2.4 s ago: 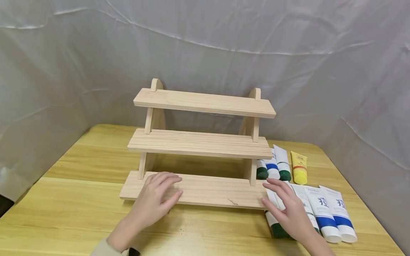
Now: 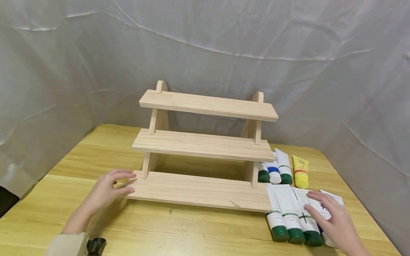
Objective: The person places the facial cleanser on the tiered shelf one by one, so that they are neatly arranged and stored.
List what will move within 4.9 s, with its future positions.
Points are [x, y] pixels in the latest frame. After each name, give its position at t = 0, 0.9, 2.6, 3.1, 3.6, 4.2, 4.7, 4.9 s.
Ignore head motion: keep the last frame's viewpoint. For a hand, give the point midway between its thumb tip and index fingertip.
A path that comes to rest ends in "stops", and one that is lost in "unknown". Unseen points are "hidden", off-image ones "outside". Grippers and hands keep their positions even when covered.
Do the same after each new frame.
white facial cleanser tube with blue band: [336, 203] [336, 203] [343, 221] [343, 220] [348, 207] [340, 186] [320, 169] [315, 163]
right hand: [305, 200] [331, 206] [335, 216] [333, 213] [348, 198] [341, 185] [325, 171] [319, 164]

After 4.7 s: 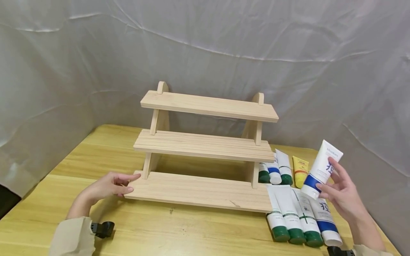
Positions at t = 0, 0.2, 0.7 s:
white facial cleanser tube with blue band: [321, 169] [315, 162] [308, 153]
right hand: [325, 171] [320, 165] [312, 154]

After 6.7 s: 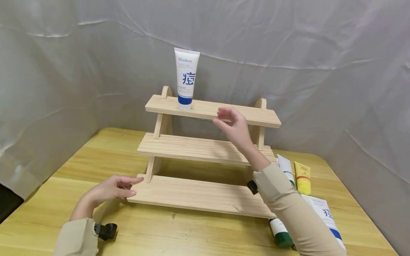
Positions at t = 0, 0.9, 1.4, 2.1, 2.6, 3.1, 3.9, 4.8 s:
right hand: [217, 115] [244, 139] [263, 152] [290, 171] [305, 184] [320, 198] [329, 213] [326, 218]

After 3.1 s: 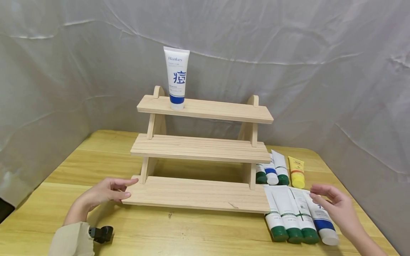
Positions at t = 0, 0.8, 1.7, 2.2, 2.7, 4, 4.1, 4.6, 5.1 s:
white facial cleanser tube with blue band: [321, 217] [321, 217] [319, 217] [319, 218] [325, 210] [305, 169] [304, 166] [288, 155] [272, 135]
right hand: [313, 191] [322, 205] [319, 211] [316, 211] [323, 201] [306, 167] [305, 165] [290, 148] [274, 132]

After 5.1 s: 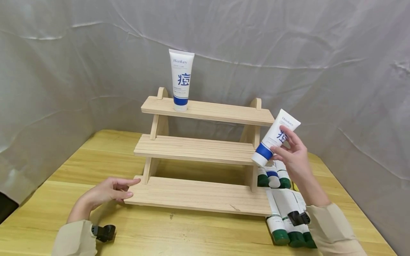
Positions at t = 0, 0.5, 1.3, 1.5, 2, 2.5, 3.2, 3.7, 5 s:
white facial cleanser tube with blue band: [275, 138] [260, 122] [244, 96] [246, 90] [232, 86] [220, 84] [213, 81] stops
right hand: [276, 135] [261, 121] [245, 99] [243, 94] [230, 91] [219, 96] [212, 101] [219, 104] [242, 136]

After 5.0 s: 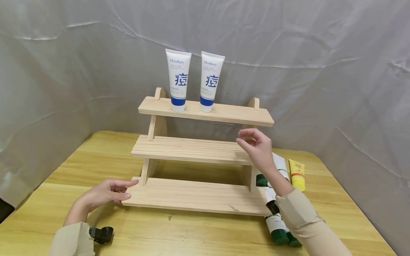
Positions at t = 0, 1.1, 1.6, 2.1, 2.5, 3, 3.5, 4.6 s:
right hand: [240, 136] [270, 167] [288, 182] [301, 196] [306, 206] [306, 212] [300, 212] unknown

